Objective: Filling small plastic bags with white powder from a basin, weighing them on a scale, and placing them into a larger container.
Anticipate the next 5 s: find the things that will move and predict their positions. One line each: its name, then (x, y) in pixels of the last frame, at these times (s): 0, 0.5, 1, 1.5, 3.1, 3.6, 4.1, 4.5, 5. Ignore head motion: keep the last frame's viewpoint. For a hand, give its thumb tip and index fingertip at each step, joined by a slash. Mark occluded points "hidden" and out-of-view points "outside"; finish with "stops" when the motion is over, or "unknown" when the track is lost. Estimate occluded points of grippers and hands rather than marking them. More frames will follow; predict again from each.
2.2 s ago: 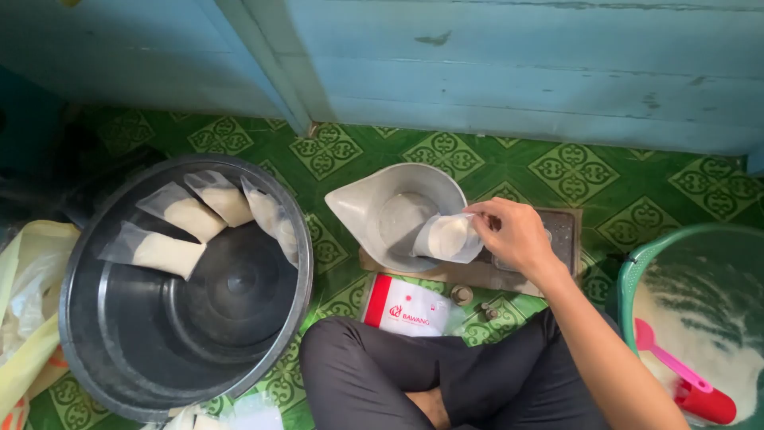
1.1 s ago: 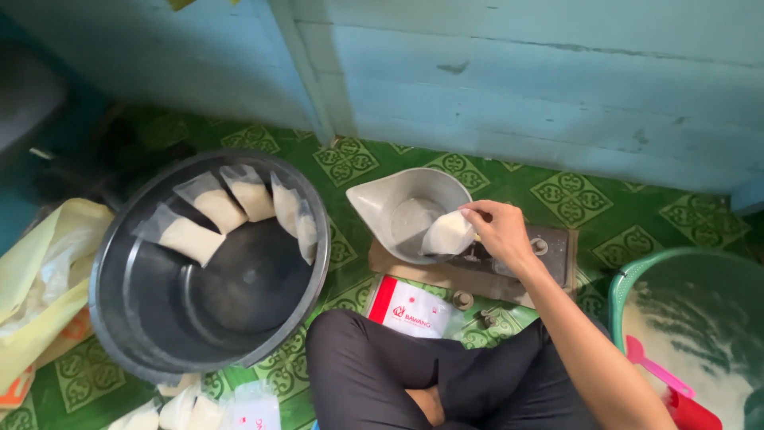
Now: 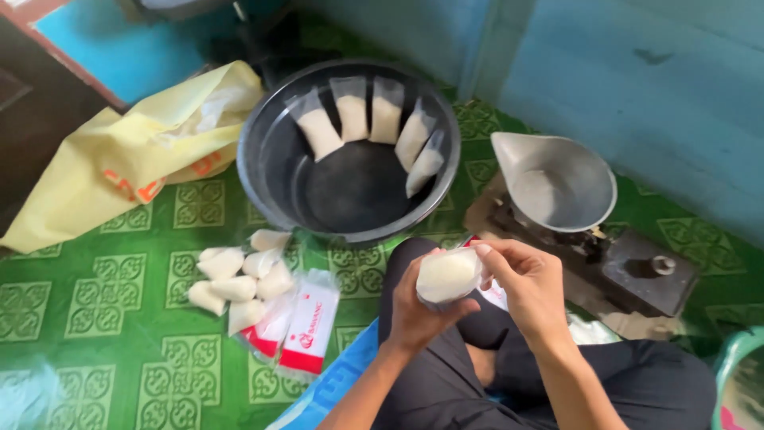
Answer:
small clear plastic bag of white powder: (448, 277) (413, 286) (435, 268) (444, 269) (424, 262) (422, 267) stops
left hand: (481, 311)/(440, 251) (434, 308)/(409, 276) (456, 319)/(429, 265) (448, 329)/(426, 290) (460, 283)/(424, 262) (451, 287)/(422, 265) (438, 290)/(422, 254) (437, 290)/(422, 252) (434, 292)/(417, 250)
right hand: (478, 247)/(470, 245) (456, 283)/(445, 254) (433, 312)/(437, 284) (445, 324)/(445, 289) unknown

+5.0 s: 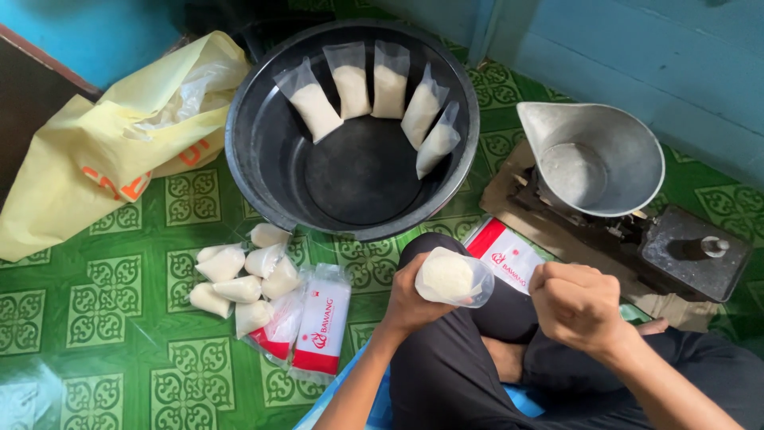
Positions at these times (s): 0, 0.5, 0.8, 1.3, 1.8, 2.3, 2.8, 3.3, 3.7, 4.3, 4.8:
small clear plastic bag of white powder: (451, 278) (451, 282) (450, 281) (455, 281) (440, 271) (447, 277) (467, 292) (477, 314) (487, 326) (478, 305) (464, 309)
left hand: (466, 302)/(445, 257) (467, 304)/(448, 258) (465, 306)/(447, 258) (470, 319)/(454, 250) (467, 287)/(441, 249) (475, 293)/(446, 251) (491, 319)/(470, 271) (495, 363)/(478, 276) (509, 367)/(503, 301) (489, 335)/(482, 286) (496, 337)/(487, 302)
right hand: (543, 283)/(564, 311) (544, 303)/(530, 318) (500, 295)/(472, 277) (498, 292)/(480, 281) (493, 240)/(480, 211) (483, 296)/(486, 265) (524, 327)/(512, 285) (545, 328)/(544, 321) (554, 319)/(545, 322) (574, 232)/(560, 247) (471, 273)/(496, 264)

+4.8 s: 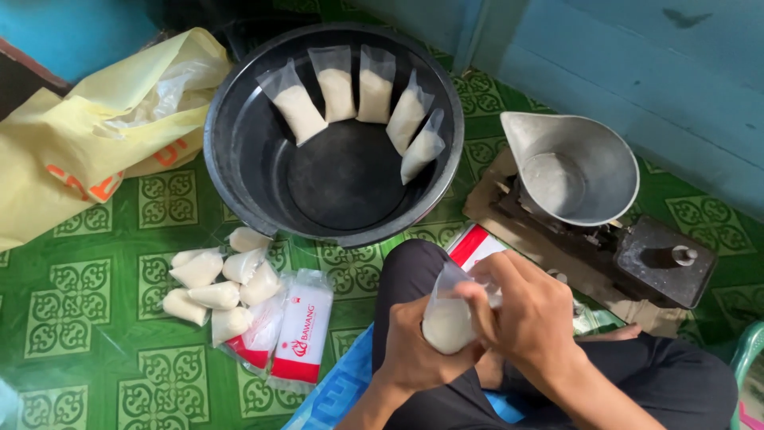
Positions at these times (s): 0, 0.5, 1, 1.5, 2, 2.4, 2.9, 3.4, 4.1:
small clear plastic bag of white powder: (450, 317) (458, 324) (469, 334) (489, 359) (464, 339) (431, 293) (423, 278) (419, 272) (448, 282)
left hand: (481, 345)/(473, 310) (488, 350)/(474, 314) (492, 369)/(488, 334) (503, 399)/(493, 361) (484, 366)/(471, 333) (450, 306)/(439, 279) (442, 286)/(428, 263) (440, 281)/(419, 268) (490, 346)/(437, 271)
right hand: (458, 281)/(483, 272) (485, 260)/(504, 280) (499, 264)/(527, 302) (508, 307)/(563, 328) (512, 303)/(502, 300) (448, 264)/(449, 244) (456, 315)/(466, 280) (468, 326)/(470, 315) (467, 304)/(438, 288)

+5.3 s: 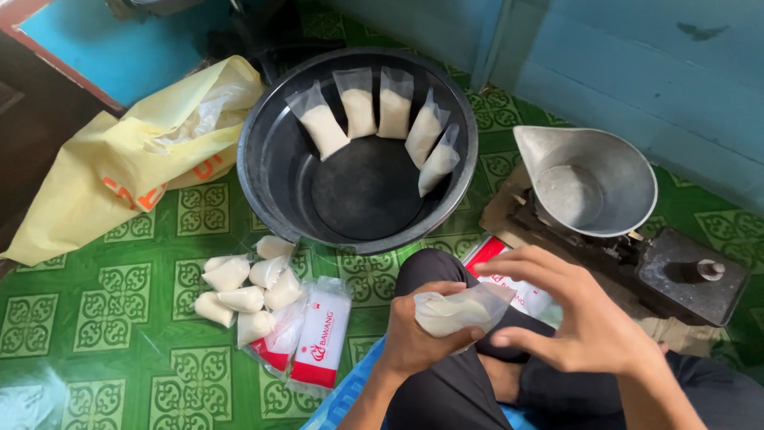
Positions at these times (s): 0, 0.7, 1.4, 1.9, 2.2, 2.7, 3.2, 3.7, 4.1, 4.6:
small clear plastic bag of white powder: (457, 311) (446, 324) (466, 356) (476, 374) (445, 350) (427, 292) (441, 282) (431, 285) stops
left hand: (481, 336)/(463, 292) (482, 344)/(471, 311) (493, 388)/(480, 356) (499, 400)/(480, 370) (484, 366)/(477, 332) (460, 299)/(446, 277) (458, 293)/(443, 269) (424, 321)/(396, 274) (424, 378)/(398, 349) (431, 307)/(401, 266)
right hand: (497, 338)/(482, 277) (452, 306)/(467, 276) (468, 308)/(504, 324) (477, 330)/(526, 335) (453, 321)/(493, 329) (441, 273)/(463, 279) (458, 288)/(457, 228) (457, 273)/(454, 269) stops

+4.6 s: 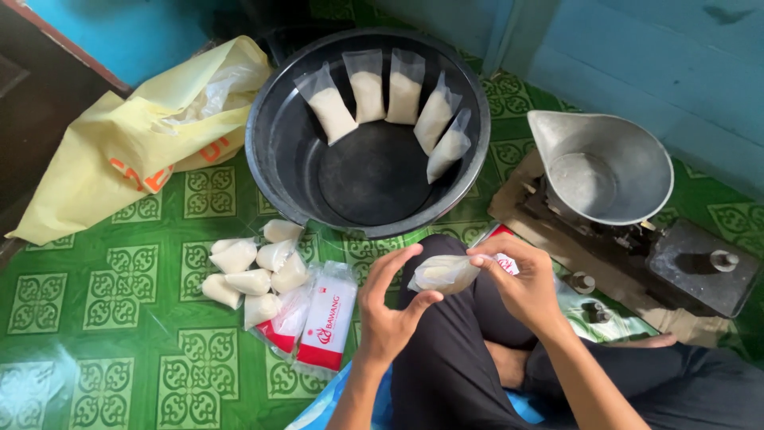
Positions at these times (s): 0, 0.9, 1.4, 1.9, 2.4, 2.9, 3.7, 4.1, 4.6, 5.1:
small clear plastic bag of white powder: (444, 275) (437, 273) (450, 281) (450, 276) (456, 279) (449, 282) (454, 291) (453, 294) (451, 274) (447, 276)
left hand: (444, 295)/(413, 253) (457, 288)/(442, 219) (432, 288)/(422, 262) (441, 284)/(414, 274) (430, 264)/(427, 264) (422, 264)/(428, 269) (434, 279)/(430, 276) (439, 282)/(427, 275) (435, 263)/(422, 263) (432, 262)/(420, 259)
right hand: (474, 263)/(472, 257) (464, 266)/(467, 263) (463, 268)/(467, 266) (468, 266)/(472, 266) (483, 269)/(486, 266) (457, 279)/(465, 258) (466, 274)/(475, 260) (460, 276)/(480, 282) (447, 270)/(463, 256) (443, 274)/(464, 262)

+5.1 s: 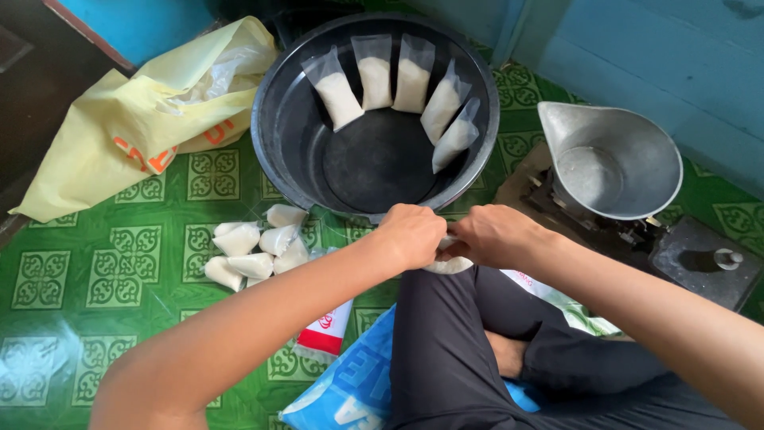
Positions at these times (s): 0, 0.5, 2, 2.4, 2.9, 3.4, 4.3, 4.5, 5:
small clear plastic bag of white powder: (449, 260) (449, 261) (450, 255) (450, 257) (452, 259) (456, 269) (486, 320) (473, 307) (461, 305)
left hand: (433, 246)/(422, 243) (432, 246)/(426, 245) (436, 235)/(425, 239) (430, 234)/(425, 243) (438, 239)/(429, 247) (433, 246)/(424, 256) (450, 310)/(445, 306) (442, 298)/(435, 293) (449, 297)/(427, 307)
right hand: (444, 258)/(465, 247) (447, 257)/(468, 249) (455, 242)/(477, 237) (456, 243)/(479, 241) (472, 241)/(483, 250) (475, 243)/(481, 256) (509, 321)/(517, 312) (488, 309)/(515, 298) (482, 298)/(495, 298)

